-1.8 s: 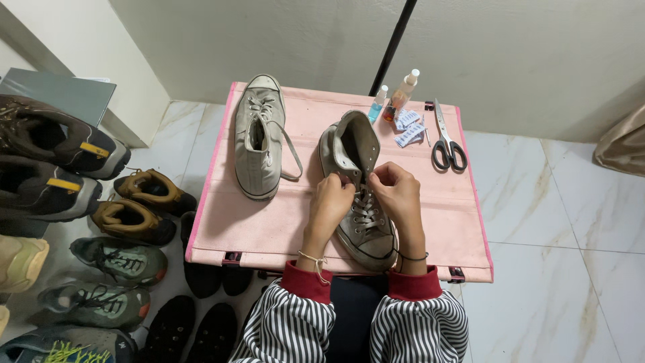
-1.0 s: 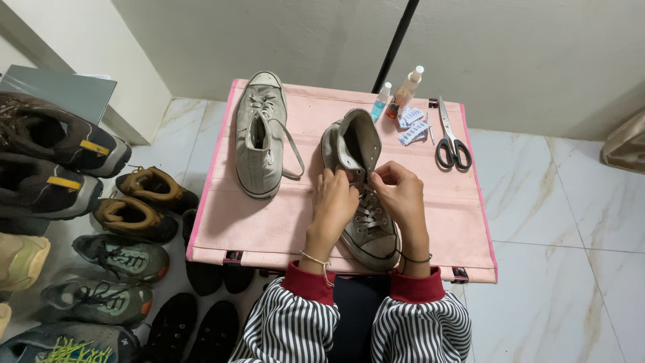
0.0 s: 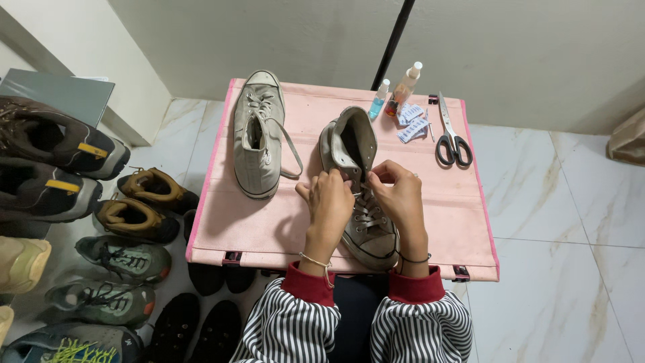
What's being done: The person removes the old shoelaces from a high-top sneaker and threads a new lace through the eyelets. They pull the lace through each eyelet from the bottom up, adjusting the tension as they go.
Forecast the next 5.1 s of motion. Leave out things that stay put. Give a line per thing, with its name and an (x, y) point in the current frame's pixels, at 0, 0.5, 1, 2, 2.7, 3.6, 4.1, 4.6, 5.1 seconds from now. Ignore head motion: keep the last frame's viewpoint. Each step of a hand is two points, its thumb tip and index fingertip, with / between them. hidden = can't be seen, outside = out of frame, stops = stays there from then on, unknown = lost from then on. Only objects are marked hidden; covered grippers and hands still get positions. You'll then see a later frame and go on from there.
grey flat shoelace: (366, 207) (366, 205) (365, 205) (366, 204) (366, 202) (367, 200) (364, 202) (368, 203) (375, 194)
right hand: (369, 175)/(370, 174) (369, 176)/(369, 175) (370, 175)/(370, 174) (377, 181)/(388, 177) (377, 181)/(372, 170) (392, 177)/(397, 179) (367, 198)/(375, 186) (388, 180)/(383, 165) (450, 166)/(462, 153)

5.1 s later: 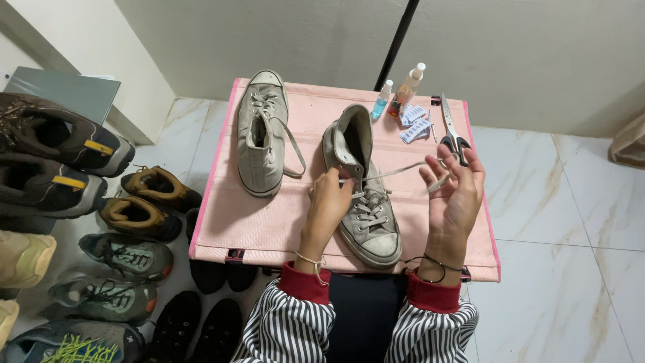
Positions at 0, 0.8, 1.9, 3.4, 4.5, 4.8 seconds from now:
grey flat shoelace: (379, 194) (371, 201) stops
left hand: (352, 180)/(346, 180) (346, 179)/(347, 179) (337, 175)/(340, 176) (348, 181)/(344, 178) (330, 180)/(340, 176) (343, 181)/(341, 175)
right hand: (454, 165)/(466, 153) (375, 180)/(375, 178) (374, 179)/(372, 172) (377, 181)/(377, 171) (373, 188)/(374, 172) (373, 187)/(374, 171)

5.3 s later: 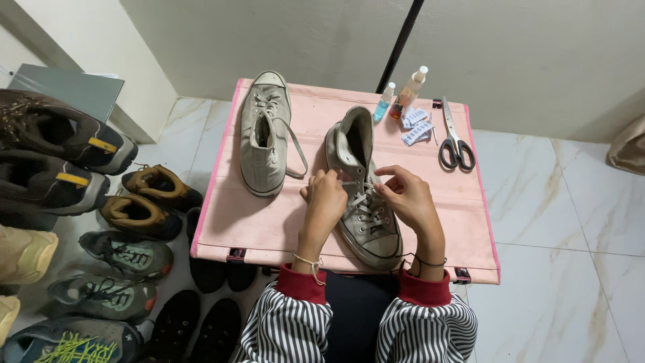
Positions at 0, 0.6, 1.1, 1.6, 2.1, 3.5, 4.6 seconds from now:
left hand: (338, 182)/(341, 177) (352, 178)/(347, 179) (348, 180)/(342, 178) (356, 186)/(343, 177) (337, 180)/(341, 179) (347, 183)/(345, 179) (337, 183)/(338, 179)
right hand: (377, 188)/(376, 174) (376, 190)/(373, 174) (382, 182)/(379, 171) (383, 178)/(381, 168) (364, 174)/(368, 167) (375, 166)/(371, 165) (378, 166)/(372, 165)

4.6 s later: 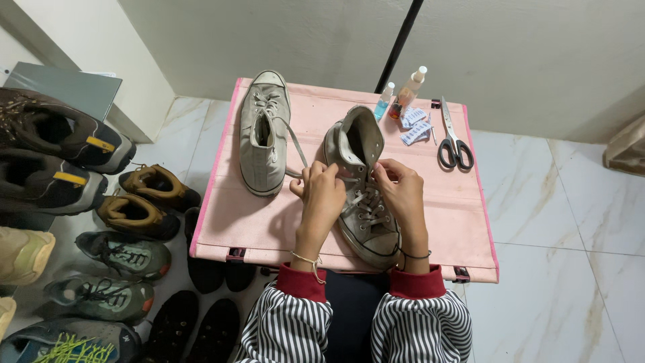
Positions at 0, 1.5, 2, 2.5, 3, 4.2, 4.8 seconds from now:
left hand: (337, 182)/(338, 179) (349, 181)/(348, 180) (342, 179)/(343, 179) (352, 182)/(347, 180) (338, 182)/(346, 180) (339, 184)/(346, 180) (347, 191)/(342, 180)
right hand: (377, 165)/(372, 164) (361, 189)/(373, 172) (368, 186)/(372, 183) (369, 192)/(372, 187) (371, 188)/(372, 186) (377, 179)/(374, 176) (374, 205)/(379, 196)

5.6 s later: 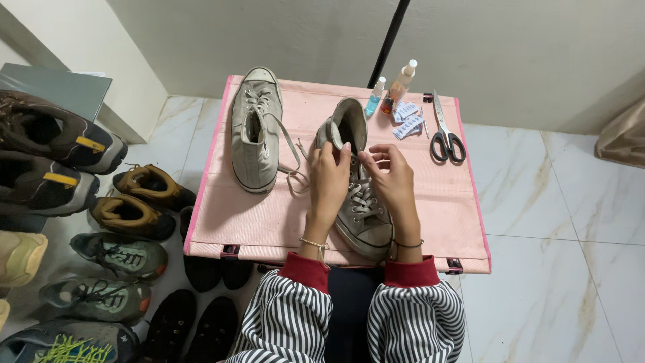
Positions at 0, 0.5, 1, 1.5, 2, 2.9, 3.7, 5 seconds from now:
grey flat shoelace: (360, 195) (360, 195) (360, 195) (359, 200) (363, 195) (369, 181) (374, 196) (364, 194)
left hand: (346, 143)/(340, 156) (315, 145)/(320, 155) (313, 145)/(316, 157) (322, 146)/(321, 157) (358, 182)/(348, 189) (342, 162)/(343, 158) (347, 170)/(350, 173) (317, 167)/(318, 174)
right hand: (360, 154)/(370, 151) (381, 148)/(374, 152) (384, 147)/(376, 152) (358, 188)/(364, 185) (373, 165)/(380, 164) (422, 158)/(412, 162) (412, 180)/(421, 169) (367, 180)/(369, 178)

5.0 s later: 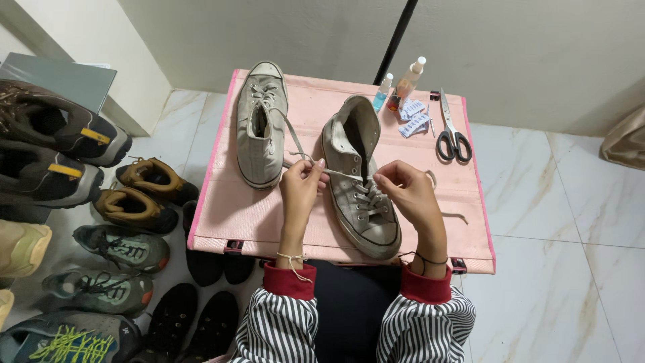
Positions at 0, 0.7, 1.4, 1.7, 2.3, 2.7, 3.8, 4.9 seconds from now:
grey flat shoelace: (370, 191) (372, 194) (409, 189) (415, 190) (367, 200) (362, 199) (367, 191) (363, 197)
left hand: (323, 162)/(324, 170) (345, 166)/(354, 157) (345, 178)/(354, 157) (353, 196)/(354, 154) (352, 195)/(357, 150) (351, 192)/(354, 155) (354, 177)/(355, 173) (343, 179)/(354, 163)
right hand: (374, 177)/(376, 175) (380, 174)/(379, 175) (355, 187)/(364, 187) (356, 188)/(361, 185) (357, 189)/(359, 184) (356, 182)/(362, 184) (376, 166)/(367, 175) (354, 187)/(360, 186)

